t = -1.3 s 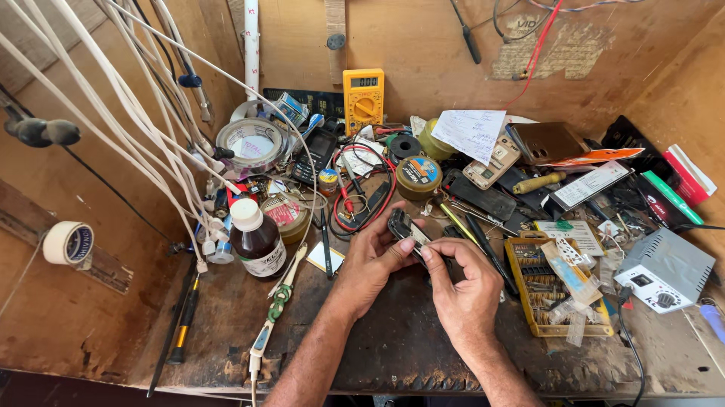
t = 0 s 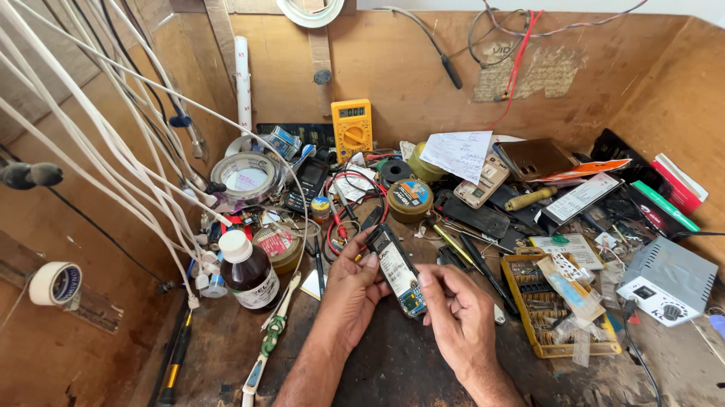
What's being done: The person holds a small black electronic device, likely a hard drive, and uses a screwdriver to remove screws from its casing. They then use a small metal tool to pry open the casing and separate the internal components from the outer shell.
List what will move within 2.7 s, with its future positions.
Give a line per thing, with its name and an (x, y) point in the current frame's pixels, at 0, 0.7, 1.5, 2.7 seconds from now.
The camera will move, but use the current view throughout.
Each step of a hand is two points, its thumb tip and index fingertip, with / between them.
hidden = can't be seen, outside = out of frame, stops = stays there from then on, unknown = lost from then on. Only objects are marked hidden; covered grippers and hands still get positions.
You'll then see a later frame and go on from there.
small black mobile phone with white label: (397, 270) (398, 269) (408, 287) (401, 267)
left hand: (378, 255)/(377, 228) (379, 252)/(382, 224) (414, 293)/(398, 236) (391, 263)/(391, 232)
right hand: (425, 274)/(414, 270) (418, 280)/(417, 269) (427, 274)/(431, 281) (413, 289)/(418, 281)

